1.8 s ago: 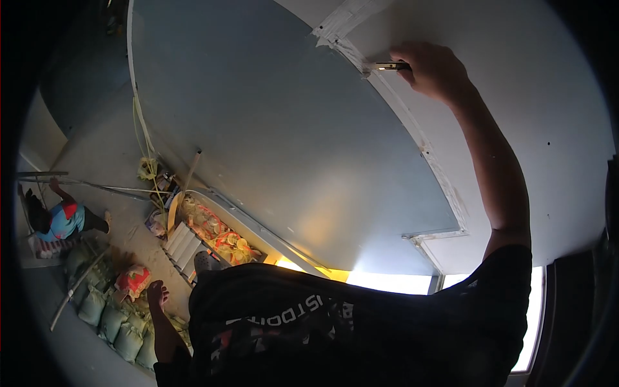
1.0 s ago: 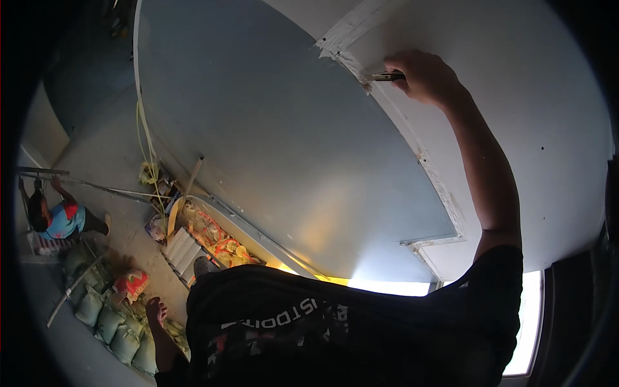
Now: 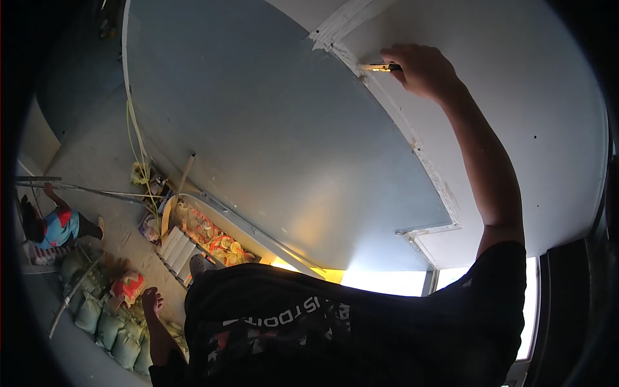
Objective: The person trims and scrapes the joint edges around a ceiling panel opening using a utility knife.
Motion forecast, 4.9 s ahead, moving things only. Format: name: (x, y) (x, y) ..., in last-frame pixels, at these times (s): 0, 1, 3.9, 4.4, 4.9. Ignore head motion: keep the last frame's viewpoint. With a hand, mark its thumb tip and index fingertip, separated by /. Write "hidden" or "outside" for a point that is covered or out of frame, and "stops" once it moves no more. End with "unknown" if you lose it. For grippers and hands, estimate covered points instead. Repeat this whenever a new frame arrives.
metal utility knife: (381, 67) (290, 193) hidden hidden (428, 144)
left hand: (156, 288)/(156, 287) (183, 278)/(178, 286) unknown
right hand: (397, 69)/(393, 59) (296, 209)/(294, 202) unknown

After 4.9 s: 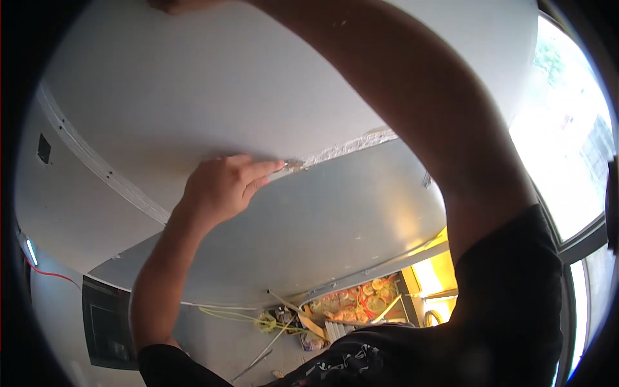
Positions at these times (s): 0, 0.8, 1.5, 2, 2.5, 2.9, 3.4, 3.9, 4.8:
metal utility knife: (284, 165) (287, 168) (288, 162) (267, 165) (275, 161) (235, 223) (272, 166) (276, 172) (279, 169)
left hand: (262, 179)/(278, 164) (262, 181)/(275, 168) (263, 174)/(284, 159) (238, 180)/(260, 164) (249, 175)/(270, 158) (214, 226)/(230, 216) (243, 178)/(268, 161) (248, 183)/(274, 171) (248, 183)/(276, 168)
right hand: outside (489, 88)/(503, 92) (489, 93)/(499, 93) stops

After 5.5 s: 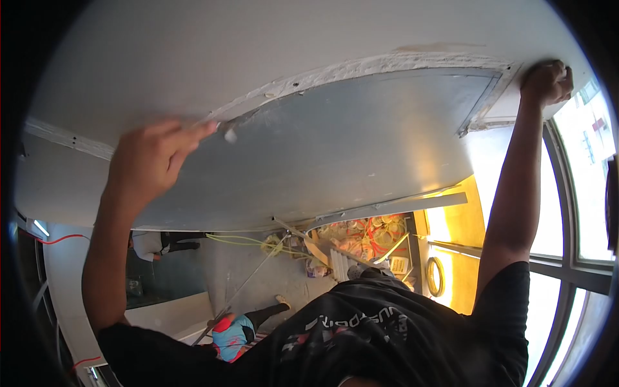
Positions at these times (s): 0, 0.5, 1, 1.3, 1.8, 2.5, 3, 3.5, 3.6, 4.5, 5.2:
metal utility knife: (219, 124) (246, 100) (236, 104) (208, 130) (230, 108) (205, 129) (220, 114) (188, 146) (196, 138) (182, 142) (205, 119)
left hand: (189, 137)/(215, 113) (207, 121)/(240, 98) (198, 128)/(228, 104) (180, 151)/(202, 127) (189, 131)/(224, 108) (175, 153)/(199, 126) (189, 135)/(215, 113) (169, 161)/(187, 140) (172, 159)/(188, 135) (161, 161)/(176, 137) (170, 143)/(195, 122)
right hand: (557, 62)/(565, 70) (556, 63)/(565, 71) (554, 65)/(563, 67) (553, 64)/(566, 70) (558, 64)/(561, 66) (559, 65)/(560, 65) (558, 65)/(560, 67) (560, 65)/(560, 64) (559, 68)/(560, 67) (560, 64)/(562, 65) (572, 86)/(569, 76)

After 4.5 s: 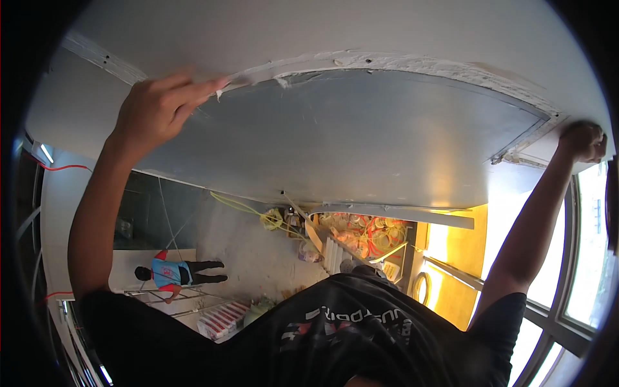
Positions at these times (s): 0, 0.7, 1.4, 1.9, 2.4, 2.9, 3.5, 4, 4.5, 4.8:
metal utility knife: (228, 84) (262, 67) (211, 76) (247, 72) (177, 100) (244, 75) (189, 109) (235, 82) (197, 96) (195, 90)
left hand: (198, 98)/(224, 77) (214, 81)/(251, 66) (178, 96)/(203, 70) (213, 82)/(247, 64) (158, 122)/(174, 103) (216, 87)/(237, 72) (173, 117)/(189, 99) (209, 95)/(229, 75) (175, 109)/(191, 92) (169, 111)/(185, 87)
right hand: (599, 128)/(600, 130) (603, 152)/(603, 142) (601, 147)/(599, 142) (586, 137)/(592, 132) (581, 119)/(594, 120) (583, 125)/(597, 128) (585, 128)/(598, 138) (580, 116)/(594, 122) (577, 118)/(592, 123) (592, 123)/(598, 133)

